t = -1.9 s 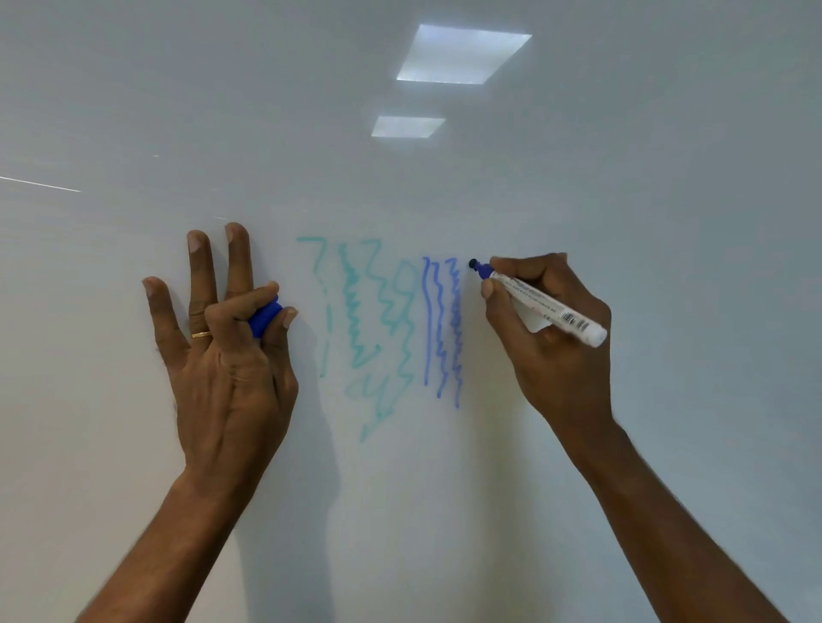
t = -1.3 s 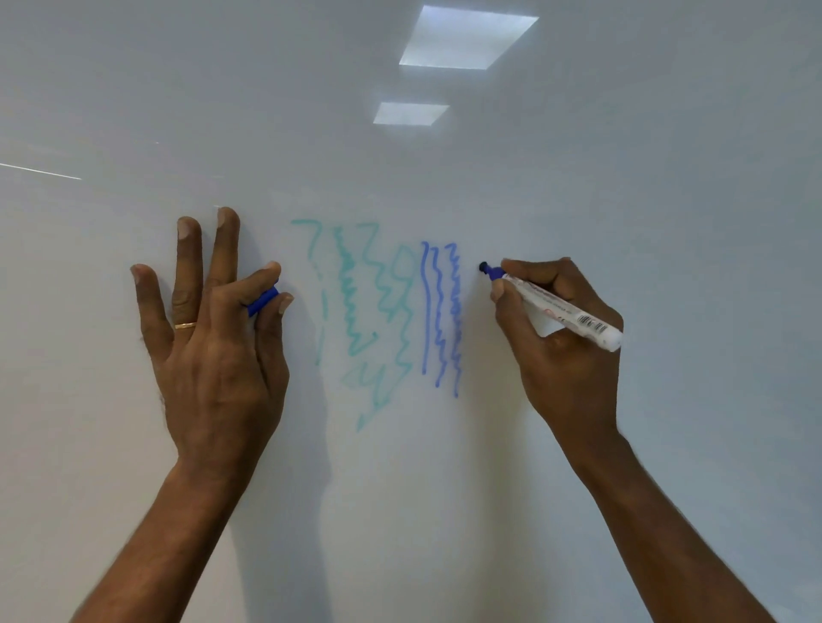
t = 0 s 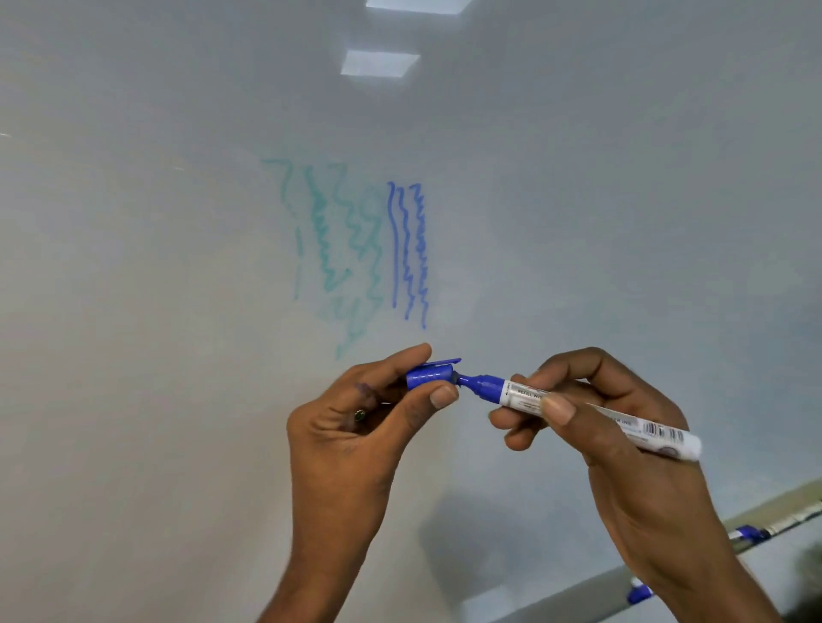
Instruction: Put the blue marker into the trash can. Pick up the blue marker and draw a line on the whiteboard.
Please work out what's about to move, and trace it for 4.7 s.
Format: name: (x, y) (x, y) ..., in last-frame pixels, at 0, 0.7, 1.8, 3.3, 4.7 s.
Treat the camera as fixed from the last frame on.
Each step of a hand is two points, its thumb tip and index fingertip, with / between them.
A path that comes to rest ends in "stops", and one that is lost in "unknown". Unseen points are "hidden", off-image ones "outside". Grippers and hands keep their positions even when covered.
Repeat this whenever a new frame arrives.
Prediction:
blue marker with white barcode barrel: (581, 414) (615, 468) outside outside hidden
left hand: (448, 404)/(432, 355) (495, 453)/(502, 412) (816, 526)/outside outside (757, 616)/(713, 580)
right hand: (564, 409)/(536, 393) (618, 514)/(597, 462) outside outside (808, 622)/(773, 586)

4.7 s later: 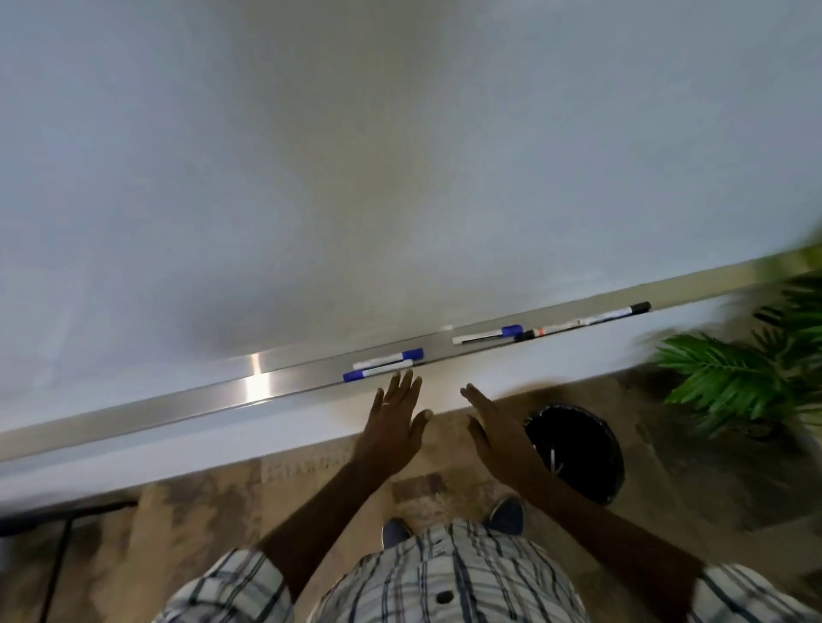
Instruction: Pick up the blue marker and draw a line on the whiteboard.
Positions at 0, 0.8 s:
left hand: (423, 409)/(413, 375) (361, 390)/(351, 366)
right hand: (465, 419)/(462, 387) (397, 390)/(386, 368)

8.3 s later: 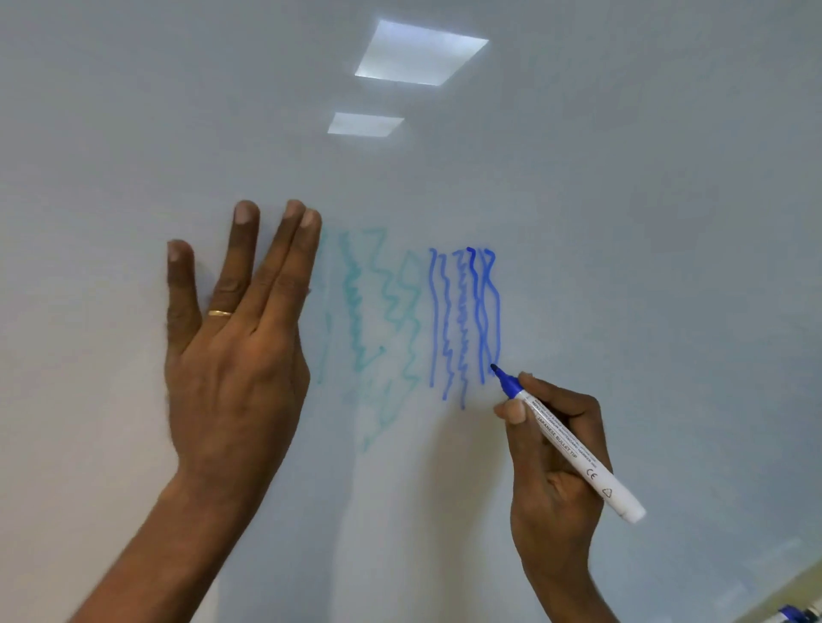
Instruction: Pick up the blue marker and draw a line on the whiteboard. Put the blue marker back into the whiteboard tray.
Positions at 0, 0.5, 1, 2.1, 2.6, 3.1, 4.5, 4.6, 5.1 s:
blue marker with white barrel: (569, 444) (643, 486) outside hidden hidden outside outside outside outside
right hand: (520, 410)/(525, 390) (746, 375)/(748, 359) outside/(712, 608) unknown

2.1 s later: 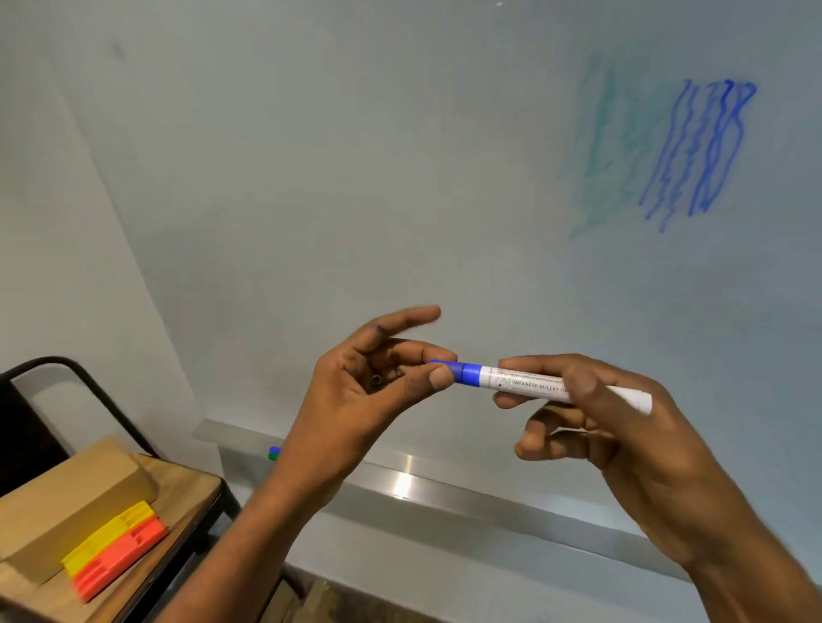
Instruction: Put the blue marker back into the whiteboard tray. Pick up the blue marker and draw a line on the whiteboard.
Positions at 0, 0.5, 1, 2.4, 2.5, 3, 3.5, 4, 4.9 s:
blue marker with white barrel: (542, 387) (389, 375) (338, 405) (309, 456) stops
left hand: (451, 380)/(440, 323) (304, 352)/(320, 341) (287, 393)/(287, 382) (275, 456)/(282, 442) (277, 457)/(285, 442) (276, 454)/(281, 440) (308, 473)/(323, 447) (401, 559)/(423, 523) outside
right hand: (554, 386)/(505, 369) (361, 382)/(349, 359) (367, 410)/(361, 403) (304, 451)/(329, 446) (304, 451)/(330, 446) (304, 459)/(331, 452) (330, 463)/(367, 463) (424, 561)/(473, 562) outside

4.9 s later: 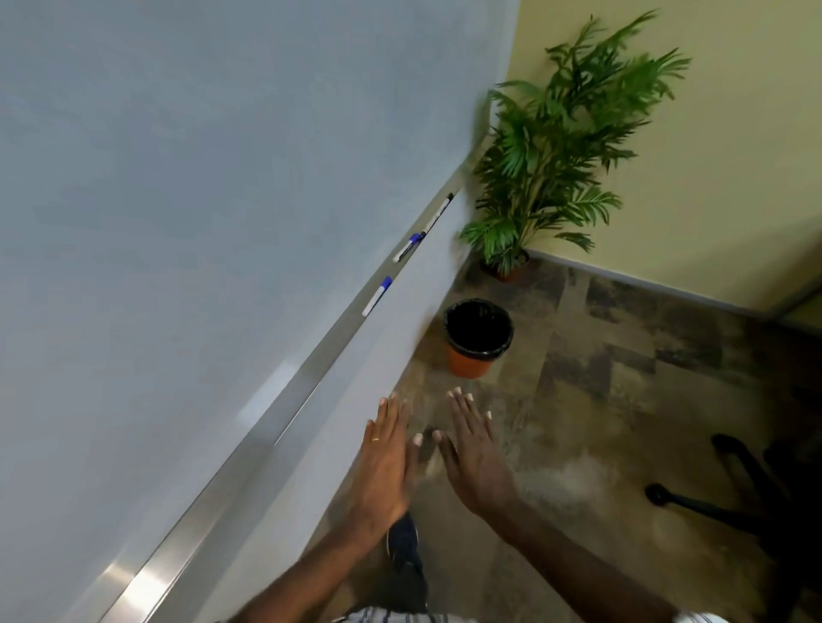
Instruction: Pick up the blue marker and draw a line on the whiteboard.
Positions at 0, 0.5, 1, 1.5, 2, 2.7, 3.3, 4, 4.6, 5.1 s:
blue Camlin marker with black label: (376, 297) (376, 297) (376, 297) (374, 301) (364, 294) (426, 231) (510, 91) (272, 190) outside outside
left hand: (416, 435)/(406, 400) (402, 329)/(389, 308) (393, 292)/(374, 287) (383, 310)/(369, 299) (364, 315)/(345, 296) (411, 251)/(408, 257) (358, 290)/(368, 325) (62, 330)/(81, 308) unknown
right hand: (441, 430)/(451, 393) (422, 329)/(429, 306) (399, 285)/(392, 275) (393, 297)/(375, 296) (375, 291)/(370, 289) (402, 236)/(418, 244) (480, 92)/(489, 99) (212, 171)/(233, 208) outside outside

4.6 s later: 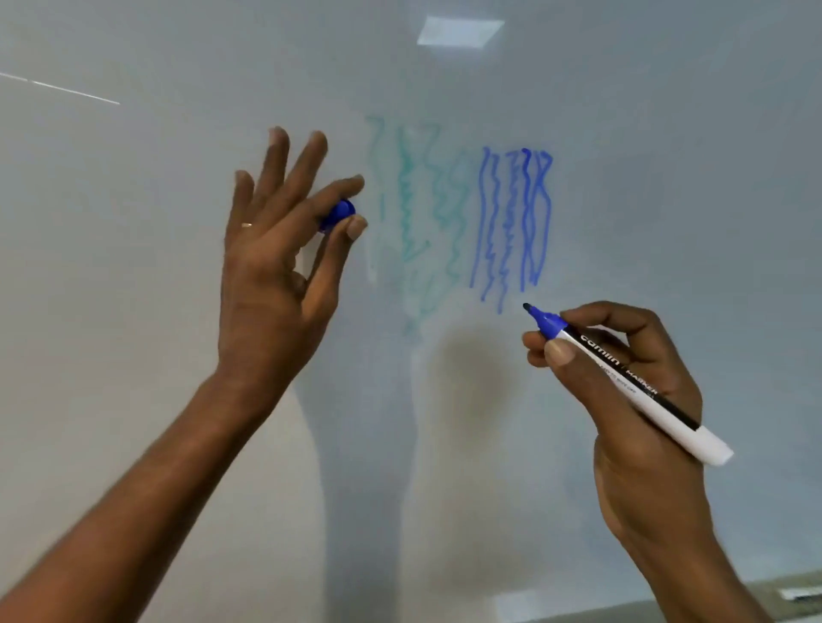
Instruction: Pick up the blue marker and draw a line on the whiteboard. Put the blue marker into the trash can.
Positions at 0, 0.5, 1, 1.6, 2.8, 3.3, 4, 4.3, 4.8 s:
blue Camlin marker with black label: (629, 384) (648, 218) (634, 247) (646, 231) (615, 394) (706, 444) outside outside outside
left hand: (349, 224)/(347, 191) (347, 185)/(329, 123) (349, 186)/(330, 125) (359, 192)/(349, 136) (383, 268)/(379, 215) (521, 389)/(509, 351) outside outside outside
right hand: (548, 350)/(572, 328) (593, 186)/(609, 183) (578, 225)/(597, 222) (592, 215)/(606, 202) (589, 392)/(557, 352) (721, 452)/(683, 411) outside outside outside

